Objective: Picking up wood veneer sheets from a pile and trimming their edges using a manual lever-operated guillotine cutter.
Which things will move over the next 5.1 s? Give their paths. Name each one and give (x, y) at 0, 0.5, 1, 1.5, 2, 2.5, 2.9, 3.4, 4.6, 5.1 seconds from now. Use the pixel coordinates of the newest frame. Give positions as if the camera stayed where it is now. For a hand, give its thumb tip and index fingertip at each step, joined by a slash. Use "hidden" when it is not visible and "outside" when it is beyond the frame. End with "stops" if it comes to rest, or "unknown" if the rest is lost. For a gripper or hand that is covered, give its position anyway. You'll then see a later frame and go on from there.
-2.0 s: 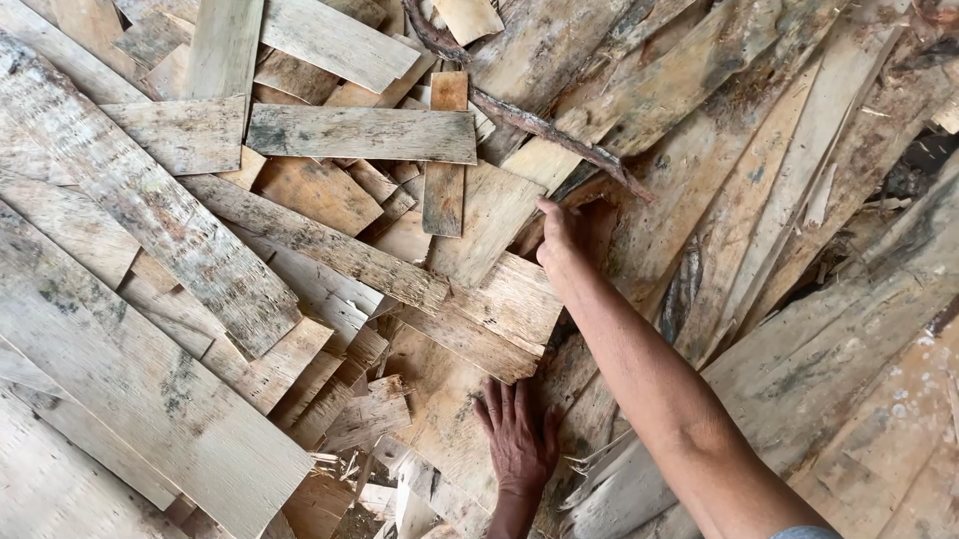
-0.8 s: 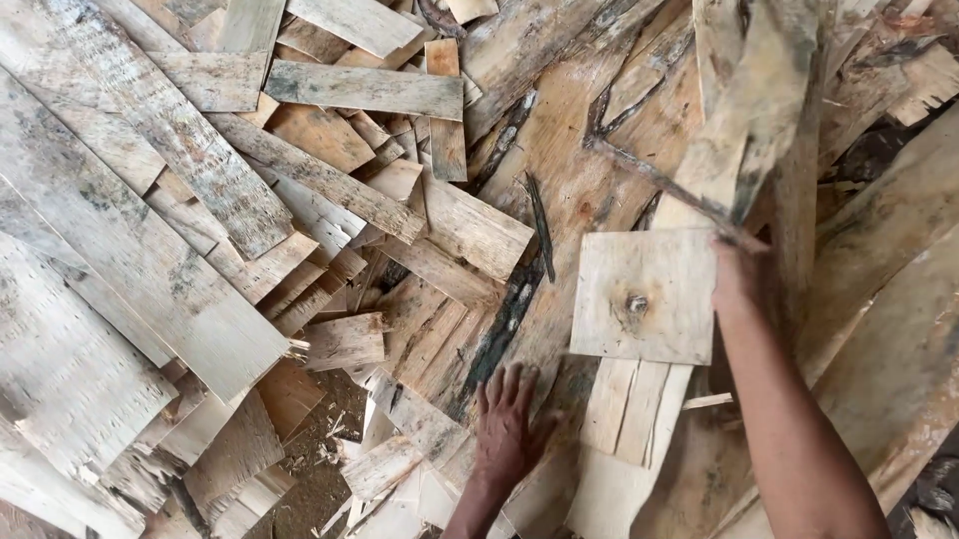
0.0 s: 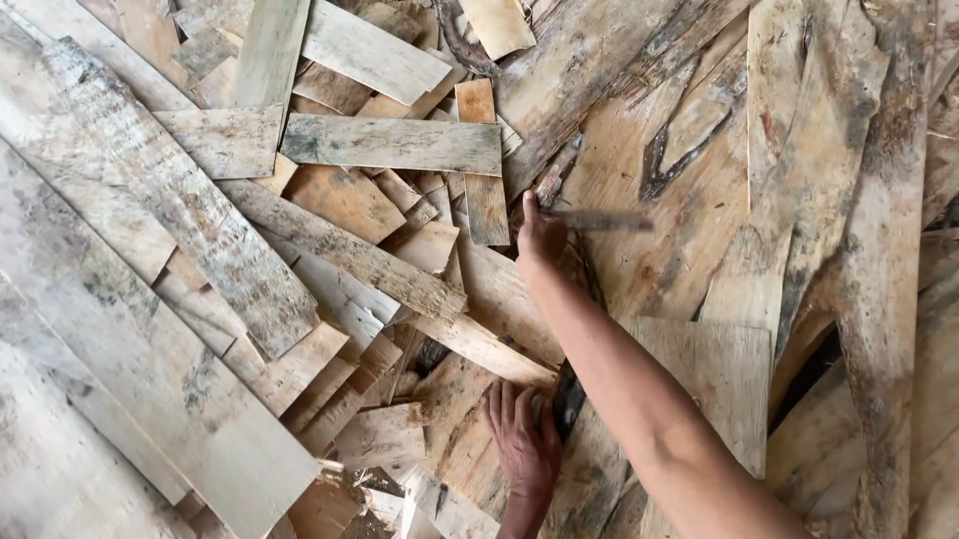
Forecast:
thin bark stick: hidden hidden hidden hidden (527, 129) (553, 157) (547, 151) (557, 159) hidden hidden
stack of wide grey veneer sheets: (592, 67) (552, 23) (562, 29) (514, 29) (557, 39) (590, 77) (578, 93) (572, 106) (567, 359) (814, 457)
left hand: (544, 403)/(530, 388) (542, 404)/(529, 390) (534, 400)/(524, 396) (543, 384)/(521, 383) (524, 380)/(503, 371) (434, 414)/(432, 401) (415, 426)/(372, 455) (431, 481)/(384, 498) outside outside
right hand: (529, 193)/(527, 219) (483, 184)/(510, 188) (495, 193)/(522, 196) (506, 150)/(512, 165) (505, 159)/(511, 164) (539, 185)/(542, 182) (528, 183)/(534, 182) (539, 189)/(546, 188) (700, 205)/(708, 195) outside

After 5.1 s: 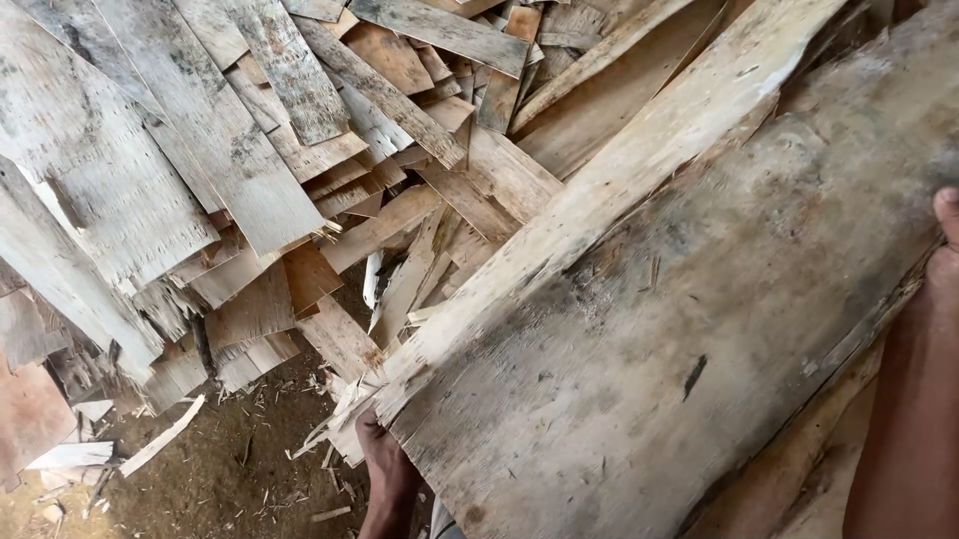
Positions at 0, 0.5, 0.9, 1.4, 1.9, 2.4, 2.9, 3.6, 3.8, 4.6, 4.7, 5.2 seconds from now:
long dark bark strip: (607, 139) (607, 139) (607, 139) (607, 139) (607, 139) (607, 139) (607, 139) (607, 139) (607, 139) (697, 312) (685, 319) hidden
thin bark stick: hidden hidden (817, 380) (849, 370) (849, 344) (850, 314) (850, 281) (879, 461) stops
stack of wide grey veneer sheets: (689, 299) (814, 424) (694, 315) (720, 306) (918, 421) (582, 172) (599, 164) stops
orange tapered veneer sheet: hidden hidden (784, 468) (779, 495) outside (615, 289) (725, 277) (832, 362) (806, 386) (829, 396) stops
left hand: (406, 423)/(400, 405) (471, 476)/(480, 446) (504, 451)/(523, 421) (499, 388)/(508, 384) (537, 365)/(551, 353) (415, 287)/(401, 273) (424, 286)/(417, 275) (540, 334)/(513, 294) (528, 316)/(522, 312) (621, 389)/(628, 365) (631, 378)/(639, 366) (711, 406)/(706, 366)
right hand: (927, 209)/(909, 214) outside (795, 385)/(800, 382) (776, 368)/(795, 368) outside (754, 128)/(759, 128) (767, 257)/(767, 256) (732, 392)/(805, 403) (722, 438)/(777, 446) (667, 334)/(667, 319) (662, 331)/(670, 316) outside

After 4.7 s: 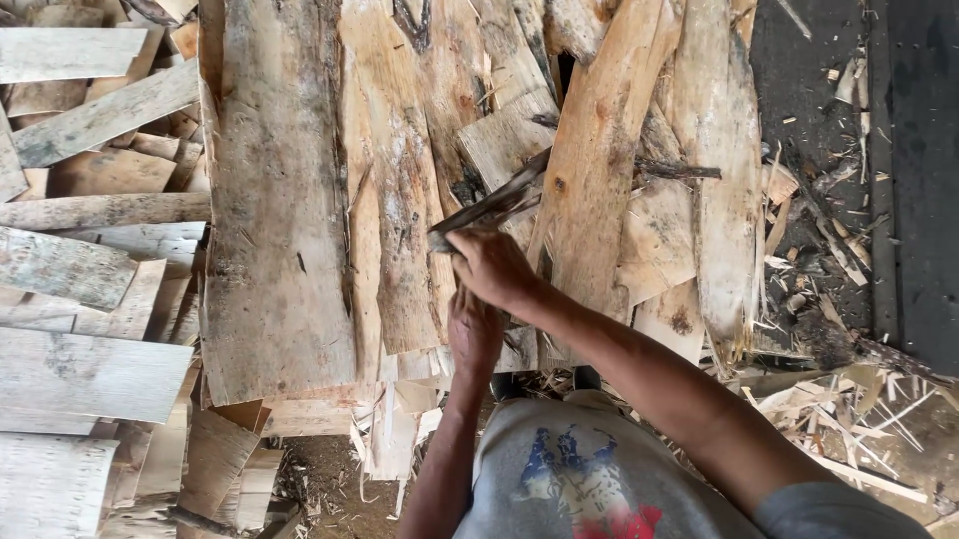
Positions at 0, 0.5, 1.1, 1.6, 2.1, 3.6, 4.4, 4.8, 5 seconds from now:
thin bark stick: (677, 171) (677, 171) (629, 183) (891, 80) hidden hidden hidden hidden hidden
orange tapered veneer sheet: (596, 172) (597, 169) (610, 157) (576, 202) (463, 260) (471, 240) stops
pale veneer strip with ragged end: (724, 195) (724, 195) (724, 195) (724, 195) (948, 195) outside outside outside outside
left hand: (491, 293)/(487, 279) (554, 250)/(527, 228) (560, 240)/(544, 237) (503, 295)/(495, 282) (406, 382)/(408, 376) (791, 361)/(763, 339) (799, 354)/(785, 328) (737, 375)/(741, 347) (747, 393)/(739, 359)
right hand: (457, 251)/(451, 234) outside (636, 189)/(635, 179) outside (656, 345)/(704, 288) (819, 362)/(810, 343) outside outside outside

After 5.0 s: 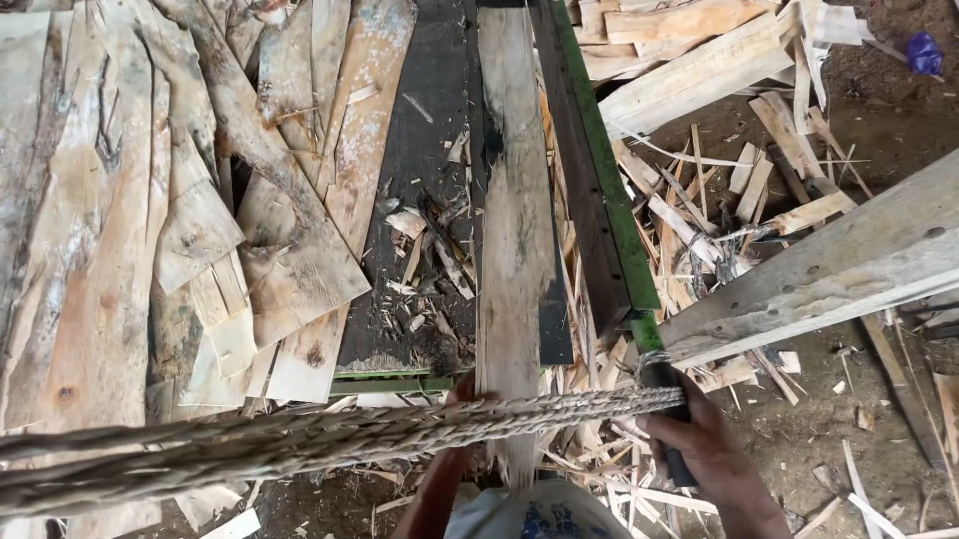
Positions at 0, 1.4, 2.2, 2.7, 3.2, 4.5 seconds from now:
pale veneer strip with ragged end: (514, 232) (522, 236) (507, 206) (513, 197) (531, 253) (547, 279)
green guillotine cutter lever: (599, 187) (554, 203) (608, 98) (606, 120) (642, 113) (651, 175)
left hand: (467, 387)/(472, 360) (503, 362)/(501, 338) (556, 266)/(525, 240) (529, 213)/(526, 214) (491, 259)/(491, 253) (519, 282)/(511, 271)
right hand: (639, 420)/(646, 377) (615, 423)/(625, 415) (638, 410)/(648, 400) (620, 427)/(643, 409) (637, 432)/(647, 409) (651, 410)/(654, 392)

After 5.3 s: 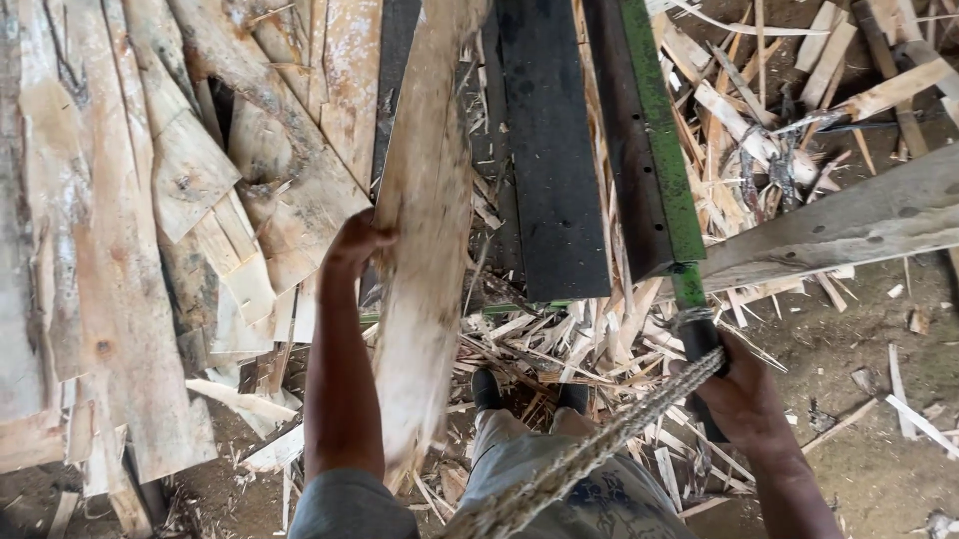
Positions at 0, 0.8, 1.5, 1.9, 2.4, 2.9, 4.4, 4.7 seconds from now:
pale veneer strip with ragged end: (424, 232) (474, 218) (492, 208) (508, 210) (505, 225) (529, 224) (517, 222) (502, 228)
green guillotine cutter lever: (652, 142) (648, 145) (657, 146) (655, 155) (644, 146) (630, 157) (653, 162) (619, 166)
left hand: (400, 238)/(397, 216) (442, 213)/(411, 164) (339, 284)/(300, 306) (389, 248)/(338, 239) (413, 234)/(406, 231) (542, 201)/(530, 198) (501, 207)/(486, 206) (494, 206)/(482, 203)
right hand: (680, 370)/(684, 341) (681, 356)/(697, 336) (684, 351)/(702, 332) (684, 350)/(700, 336) (673, 354)/(685, 332) (660, 366)/(678, 345) (697, 378)/(704, 347) (636, 362)/(657, 334)

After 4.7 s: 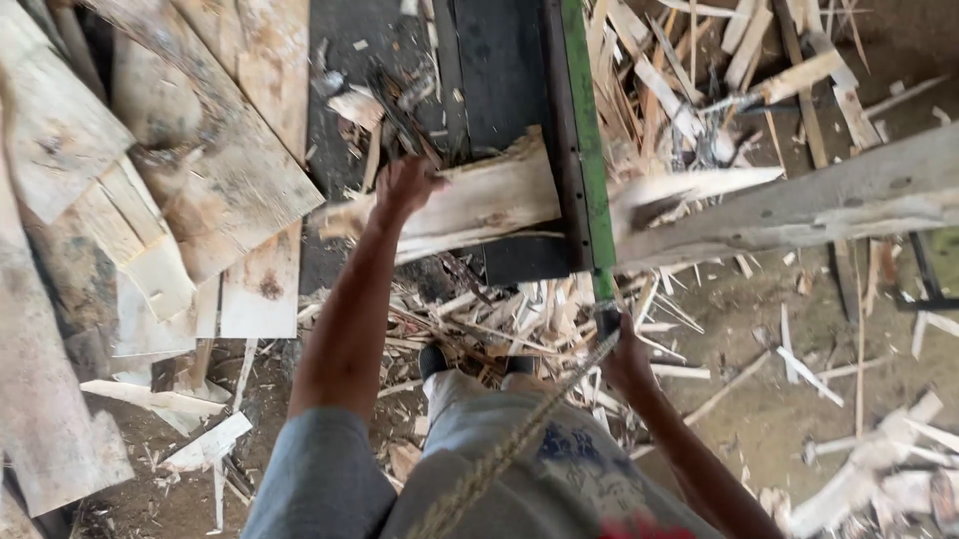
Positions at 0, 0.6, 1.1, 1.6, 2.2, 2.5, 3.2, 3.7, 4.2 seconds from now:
pale veneer strip with ragged end: (457, 202) (337, 196) stops
green guillotine cutter lever: (581, 135) (609, 135) (634, 142) (641, 130) stops
pale trimmed veneer piece: (697, 187) (697, 187) (697, 187) (697, 187) (697, 187) (697, 187) (697, 187) (697, 187) (858, 160)
left hand: (447, 178)/(433, 174) (406, 236)/(377, 217) (482, 265)/(473, 250) (488, 227)/(468, 206) (490, 212)/(468, 186) (498, 188)/(472, 163) (677, 294)/(655, 263) (629, 237)/(582, 228) (597, 253)/(544, 251)
right hand: (596, 336)/(616, 308) (602, 356)/(619, 327) (614, 352)/(617, 320) (599, 306)/(593, 285) (599, 283)/(580, 275) (632, 323)/(622, 325) (678, 266)/(677, 259) (631, 235)/(624, 240) (650, 220)/(655, 221)

